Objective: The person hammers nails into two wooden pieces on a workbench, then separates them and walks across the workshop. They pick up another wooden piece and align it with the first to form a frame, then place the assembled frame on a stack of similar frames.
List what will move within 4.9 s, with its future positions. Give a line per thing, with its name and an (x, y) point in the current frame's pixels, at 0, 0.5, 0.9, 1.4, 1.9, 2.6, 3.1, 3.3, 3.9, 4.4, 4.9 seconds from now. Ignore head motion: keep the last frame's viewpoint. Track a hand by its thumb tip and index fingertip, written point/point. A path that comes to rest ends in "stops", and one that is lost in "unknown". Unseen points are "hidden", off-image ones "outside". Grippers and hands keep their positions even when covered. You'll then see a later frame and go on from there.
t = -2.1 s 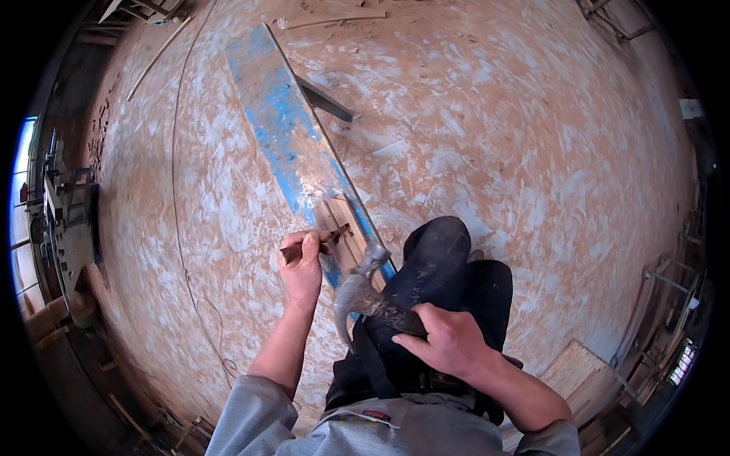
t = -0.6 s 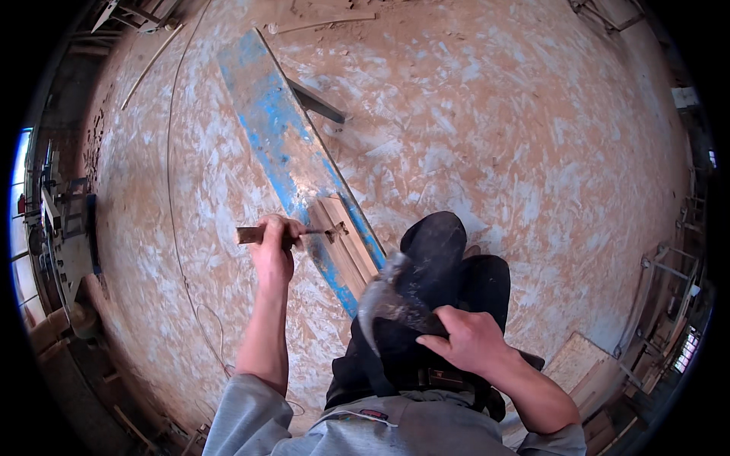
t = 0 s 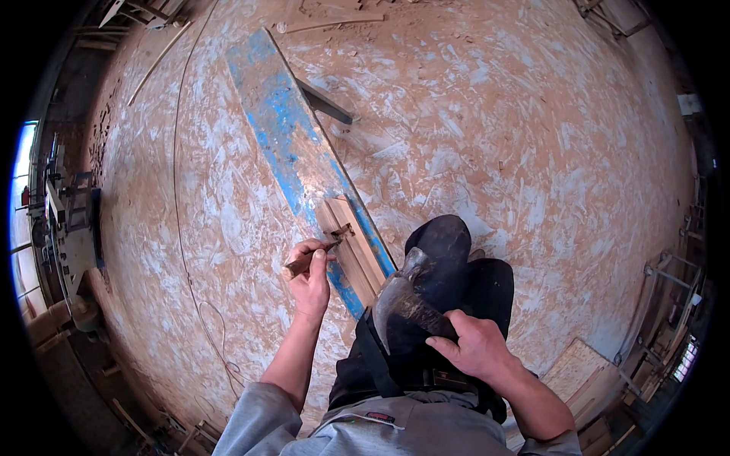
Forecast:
claw hammer with dark handle: (436, 324) (381, 326) (365, 310) (351, 320) (374, 305) (368, 320) (401, 327) (404, 335) (391, 343) (370, 307) (500, 318)
wooden-handled chisel: (311, 256) (313, 259) (323, 249) (321, 253) (329, 244) (325, 246) (309, 256) (310, 253) (319, 252) (334, 236) (339, 295)
left hand: (317, 249)/(319, 245) (324, 252)/(325, 250) (331, 247)/(333, 245) (333, 246)/(332, 244) (332, 247)/(335, 247) (336, 245)/(335, 241) (309, 252)/(307, 249) (318, 251)/(310, 243) (334, 261)/(327, 260) (330, 257)/(329, 249) (345, 294)/(352, 283)
right hand: (428, 343)/(447, 323) (375, 344)/(400, 328) (357, 328)/(382, 312) (354, 333)/(377, 312) (365, 327)/(392, 309) (364, 335)/(390, 316) (391, 343)/(419, 328) (396, 352)/(422, 337) (381, 359)/(407, 343) (358, 329)/(385, 311) (492, 328)/(500, 321)

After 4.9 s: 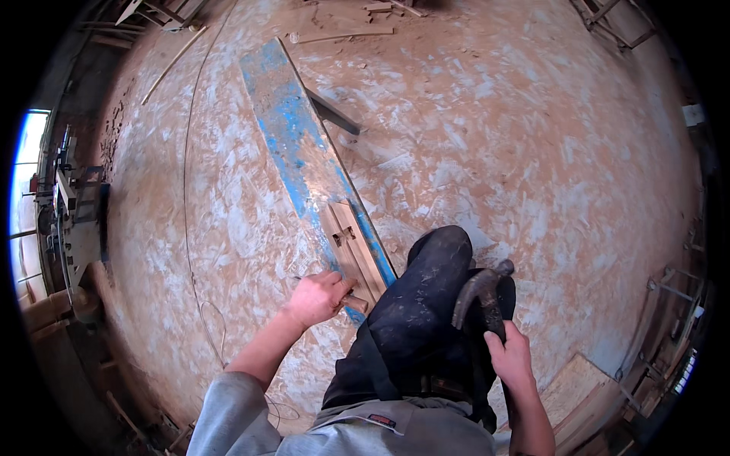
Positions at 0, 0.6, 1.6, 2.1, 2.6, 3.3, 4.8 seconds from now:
claw hammer with dark handle: (495, 325) (494, 324) (477, 333) stops
wooden-handled chisel: (338, 296) (311, 224) (335, 238) (311, 226) (324, 240) (329, 235) (324, 221)
left hand: (344, 296)/(351, 285) (322, 220)/(316, 211) (353, 236)/(348, 231) (324, 224)/(317, 218) (343, 240)/(337, 233) (345, 234)/(340, 227) (340, 216)/(336, 216)
right hand: (486, 335)/(495, 329) (486, 332)/(493, 327) (470, 345)/(479, 341) stops

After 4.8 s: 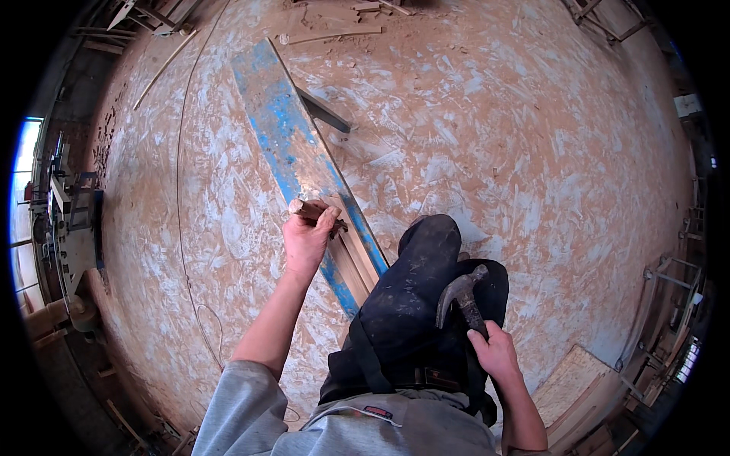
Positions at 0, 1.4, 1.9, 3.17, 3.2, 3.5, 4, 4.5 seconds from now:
wooden-handled chisel: (316, 214) (321, 224) (303, 239) (309, 240) (312, 241) (299, 241) (296, 240) (291, 237)
left hand: (331, 209)/(328, 209) (342, 218)/(333, 218) (304, 227)/(308, 227) (319, 231)/(322, 232) (324, 231)/(326, 232) (297, 230)/(304, 228) (290, 227)/(298, 227) (300, 223)/(303, 228)

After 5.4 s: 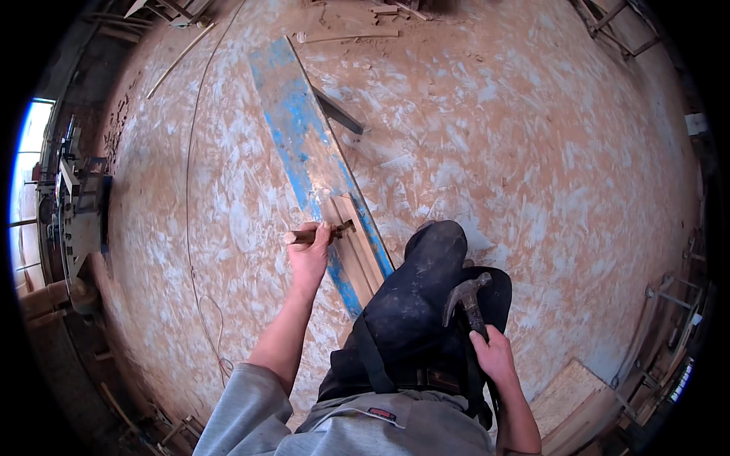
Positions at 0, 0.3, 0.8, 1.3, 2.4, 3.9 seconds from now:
claw hammer with dark handle: (478, 326) (478, 325) (477, 325) (492, 321) (567, 316) (562, 306)
wooden-handled chisel: (315, 235) (313, 229) (329, 214) (351, 281) (355, 303) (356, 306)
mortised wooden rail: (348, 256) (348, 256) (348, 256) (348, 256) (349, 272) (344, 289)
left hand: (325, 223)/(327, 229) (327, 216)/(328, 225) (344, 210)/(335, 217) (365, 283)/(343, 279) (366, 300)/(346, 296) (362, 309)/(344, 307)
right hand: (474, 334)/(480, 332) (473, 334)/(480, 333) (473, 335)/(480, 333) (487, 327)/(488, 330) (562, 318)/(568, 326) (557, 308)/(564, 316)

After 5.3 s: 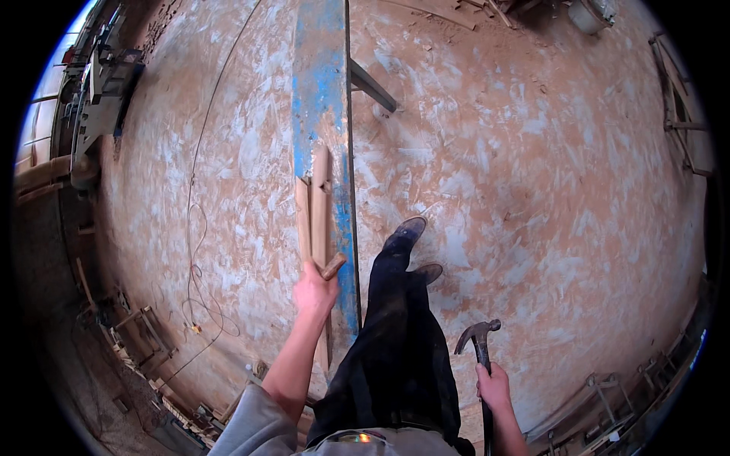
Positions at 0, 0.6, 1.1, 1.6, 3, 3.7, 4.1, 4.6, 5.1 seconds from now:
claw hammer with dark handle: (484, 367) (485, 363) (484, 362) (483, 365) (507, 355) (494, 363) (494, 363) (484, 366) (479, 368)
wooden-handled chisel: (328, 272) (327, 273) (332, 274) (325, 265) (336, 307) (324, 264) (309, 258) (307, 268) (335, 268)
mortised wooden rail: (306, 251) (306, 251) (309, 257) (310, 259) (333, 241) (324, 265) (306, 268) (314, 268) (313, 266)
mortised wooden rail: (321, 239) (320, 249) (323, 255) (322, 257) (346, 241) (339, 263) stops
left hand: (333, 271)/(316, 267) (332, 278)/(316, 275) (335, 280)/(312, 262) (330, 270)/(302, 253) (324, 296)/(344, 299) (328, 269)/(321, 262) (311, 267)/(298, 267) (320, 272)/(309, 268) (341, 276)/(329, 269)
right hand: (479, 365)/(481, 374) (479, 363)/(482, 373) (479, 362)/(482, 372) (477, 364)/(481, 373) (499, 351)/(502, 363) (489, 361)/(492, 371) (487, 362)/(490, 373) (478, 364)/(481, 375) (473, 366)/(476, 376)

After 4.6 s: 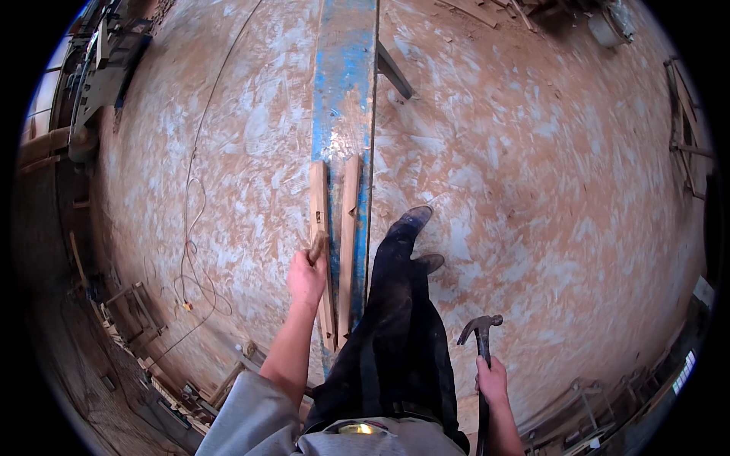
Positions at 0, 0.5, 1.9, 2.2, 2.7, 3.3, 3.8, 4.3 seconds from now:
claw hammer with dark handle: (485, 360) (479, 362) (457, 340) (423, 332) (395, 319) (392, 320) (396, 323) (395, 315)
wooden-handled chisel: (314, 252) (343, 254) (315, 215) (312, 212) (307, 175) (318, 174) (320, 179) (328, 196)
mortised wooden rail: (321, 253) (320, 251) (324, 224) (320, 239) stops
mortised wooden rail: (347, 249) (344, 246) (342, 228) stops
left hand: (327, 257)/(315, 252) (349, 262)/(336, 255) (321, 230)/(306, 232) (324, 222)/(312, 219) (321, 175)/(322, 163) (330, 183)/(337, 168) (336, 174)/(339, 165) (346, 197)/(354, 183)
right hand: (479, 358)/(481, 369) (474, 360)/(476, 370) (452, 339)/(449, 343) (414, 335)/(416, 332) (383, 324)/(395, 321) (378, 325)/(391, 322) (383, 327)/(396, 323) (381, 322)/(397, 316)

